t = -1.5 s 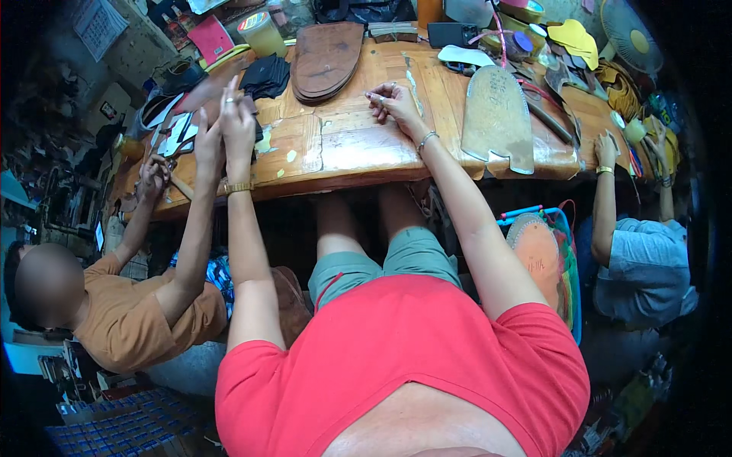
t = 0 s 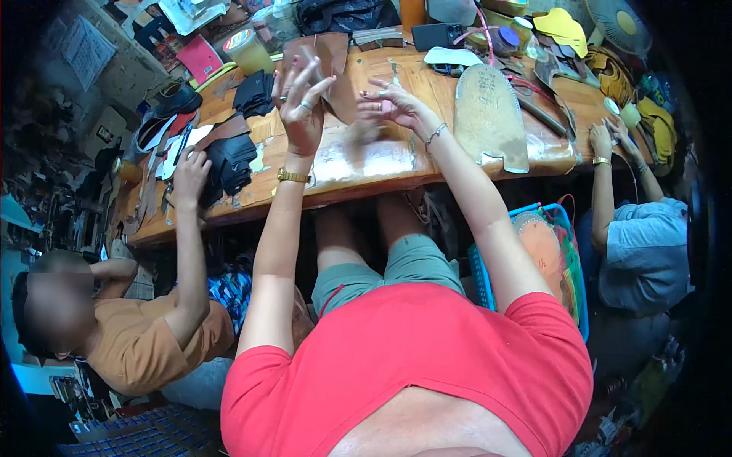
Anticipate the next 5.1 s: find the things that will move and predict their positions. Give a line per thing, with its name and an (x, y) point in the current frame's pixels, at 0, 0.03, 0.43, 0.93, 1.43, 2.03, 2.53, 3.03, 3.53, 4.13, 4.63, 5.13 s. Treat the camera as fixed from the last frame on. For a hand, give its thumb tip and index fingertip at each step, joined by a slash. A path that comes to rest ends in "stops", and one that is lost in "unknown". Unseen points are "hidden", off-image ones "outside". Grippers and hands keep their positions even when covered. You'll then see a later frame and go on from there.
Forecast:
brown leather shoe vamp with stitched toe: (334, 78) (337, 77) (358, 80) (359, 83) (358, 83) (360, 83) (363, 82) (364, 81) (366, 80) (362, 79) stops
left hand: (318, 90)/(331, 78) (319, 85)/(332, 74) (308, 74)/(326, 69) (340, 83)/(333, 82) (350, 92)/(344, 93) (355, 94)/(345, 95) (359, 94)/(356, 95) (357, 92)/(346, 84) (359, 94)/(346, 85) (354, 89)/(342, 81) (350, 88)/(344, 80) (343, 86)/(346, 77)
right hand: (372, 86)/(368, 79) (373, 87)/(373, 76) (387, 75)/(391, 66) (376, 87)/(378, 81) (374, 90)/(377, 82) (376, 90)/(380, 88) (375, 91)/(380, 88) (372, 91)/(378, 78) (371, 92)/(378, 75) (370, 89)/(376, 76) (372, 86)/(375, 74) (378, 80)/(374, 75)

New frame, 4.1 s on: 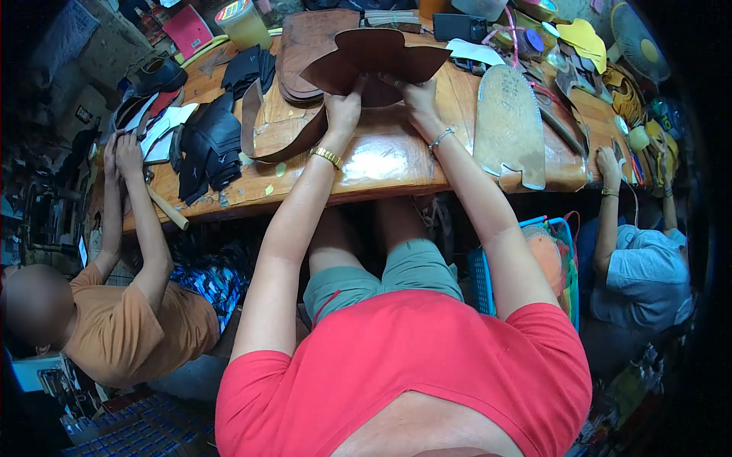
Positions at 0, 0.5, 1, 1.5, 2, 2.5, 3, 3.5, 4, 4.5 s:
left hand: (364, 76)/(351, 66) (361, 75)/(353, 64) (353, 71)/(356, 61) (340, 65)/(339, 56) (338, 66)/(348, 60) (342, 65)/(344, 58) (340, 65)/(340, 56) (340, 67)/(338, 58) (342, 68)/(344, 59) (364, 80)/(358, 63)
right hand: (383, 77)/(390, 63) (386, 74)/(390, 61) (394, 69)/(388, 61) (394, 72)/(389, 65) (397, 73)/(387, 71) (397, 69)/(390, 66) (396, 71)/(389, 64) (384, 82)/(384, 67) (387, 82)/(385, 67) (390, 74)/(386, 69)

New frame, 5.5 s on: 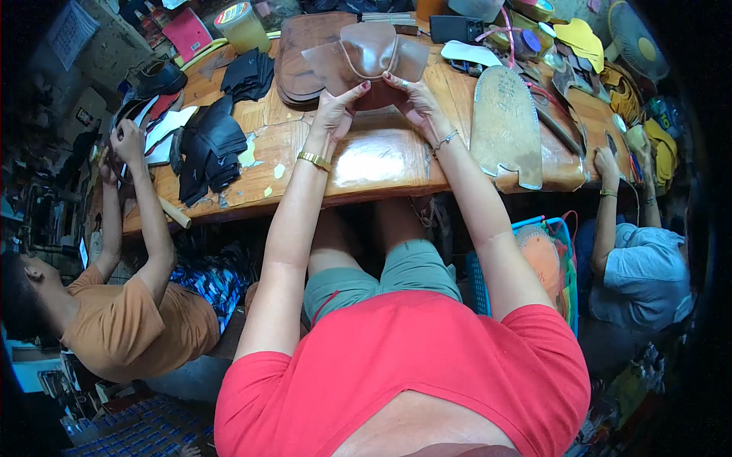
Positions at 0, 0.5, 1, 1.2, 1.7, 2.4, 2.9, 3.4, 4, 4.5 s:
brown leather shoe vamp with stitched toe: (369, 64) (369, 65) (366, 59) (388, 73) (392, 100) (367, 68) (357, 63) (359, 66) stops
left hand: (365, 86)/(356, 65) (362, 89)/(358, 72) (363, 99)/(355, 71) (373, 104)/(371, 86) (356, 87)/(363, 87) (365, 99)/(355, 67) (356, 86)/(353, 70) (350, 82)/(348, 73) stops
right hand: (387, 76)/(385, 69) (392, 79)/(386, 71) (397, 79)/(394, 61) (419, 78)/(413, 64) (432, 63)/(418, 75) (407, 87)/(400, 74) (385, 82)/(384, 62) (386, 84)/(384, 64) (387, 85)/(387, 65) (389, 75)/(389, 65)

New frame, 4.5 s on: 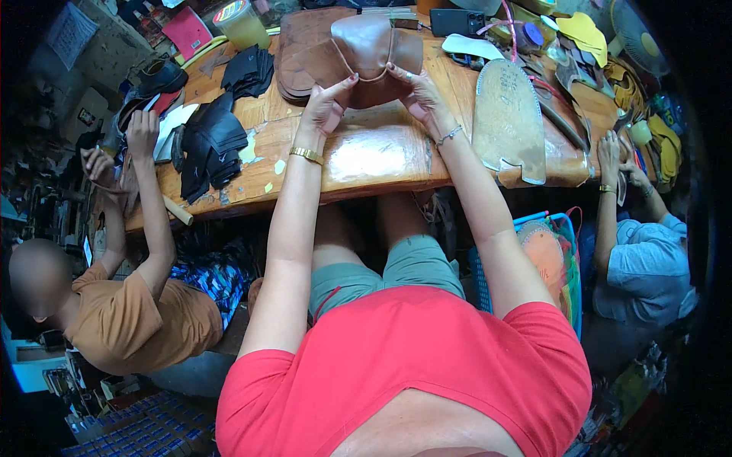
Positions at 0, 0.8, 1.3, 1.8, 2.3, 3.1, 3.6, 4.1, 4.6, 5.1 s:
brown leather shoe vamp with stitched toe: (364, 61) (370, 63) (369, 81) (371, 81) (373, 80) (375, 80) (377, 79) (390, 54) (432, 128) (457, 189)
long brown leather heel strip: hidden (119, 180) (96, 162) (122, 181) (124, 183) (161, 85) (326, 127) (292, 42) (343, 133) (357, 132)
left hand: (353, 80)/(343, 64) (287, 58)/(300, 53) (101, 165)/(95, 170) (131, 189)/(120, 195) (135, 194)/(126, 194) (129, 95)/(94, 90) (285, 104)/(289, 80) (283, 55)/(269, 24) (341, 195)/(342, 171) (370, 182)/(373, 158)
right hand: (389, 69)/(389, 58) (408, 66)/(400, 62) (394, 67)/(387, 63) (398, 66)/(390, 62) unknown

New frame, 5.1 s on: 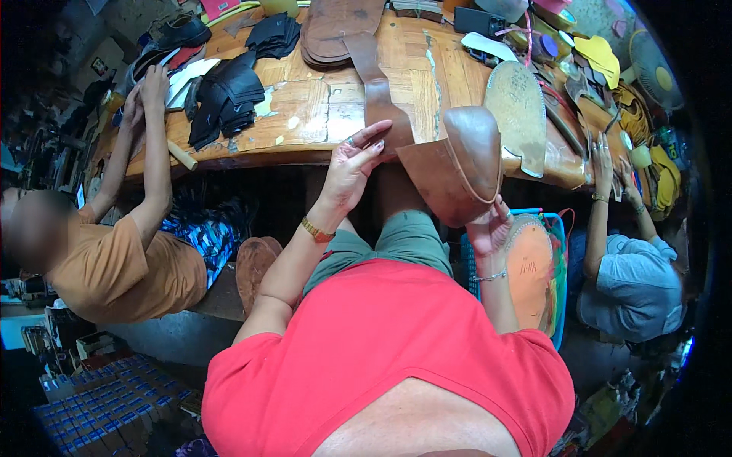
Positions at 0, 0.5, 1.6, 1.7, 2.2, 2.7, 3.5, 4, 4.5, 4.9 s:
brown leather shoe vamp with stitched toe: (460, 167) (456, 162) (445, 164) (430, 161) (335, 160) (346, 131) (348, 125) (341, 132) (337, 135) (344, 140)
long brown leather heel strip: (377, 94) (386, 88) (390, 89) (385, 96) (345, 105) (354, 75) (345, 45) (372, 82) (311, 50) (337, 68)
left hand: (380, 145)/(386, 124) (390, 137)/(405, 114) (390, 154)/(392, 120) (377, 160)/(379, 126) (281, 174)/(272, 143) (297, 140)/(286, 111) (302, 130)/(292, 100) (292, 136)/(282, 105) stops
right hand: (499, 200)/(485, 177) (491, 202)/(482, 184) (488, 195)/(474, 170) (486, 180)/(472, 163) (393, 131)/(393, 128) (381, 88)/(369, 79) (374, 49)/(369, 50) (391, 61)/(395, 60) (353, 73)/(354, 68) (382, 92)/(383, 93)

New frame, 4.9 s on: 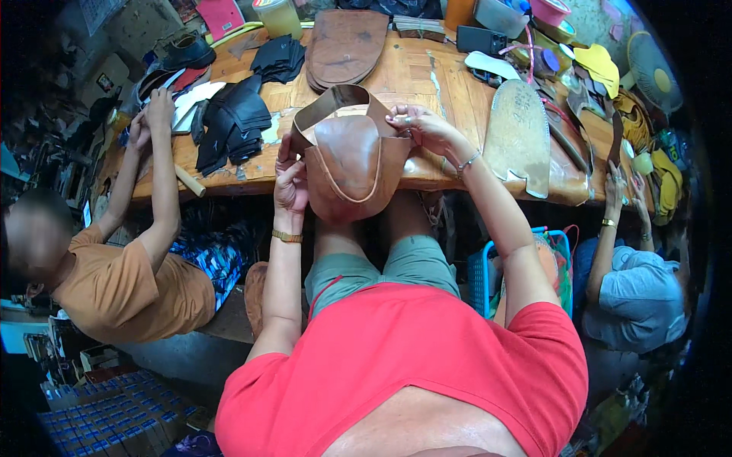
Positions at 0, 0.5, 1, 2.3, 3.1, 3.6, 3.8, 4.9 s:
brown leather shoe vamp with stitched toe: (352, 168) (359, 177) (348, 186) (345, 199) (361, 169) (372, 159) (370, 154) (351, 173)
long brown leather heel strip: (344, 95) (352, 106) (345, 118) (345, 137) (358, 116) (367, 112) (367, 109) (344, 119)
left hand: (304, 167)/(286, 134) (307, 176)/(290, 142) (297, 171)/(281, 143) (297, 193)/(288, 164) (314, 186)/(303, 158) (327, 166)/(313, 142) (326, 165)/(312, 141) (307, 191)/(295, 165)
right hand: (389, 118)/(389, 119) (421, 137)/(414, 130) (417, 155)/(413, 151) (405, 174)/(405, 169) (406, 124)/(410, 124) (413, 119)/(416, 118) (409, 111)/(414, 111) (403, 136)/(399, 132)

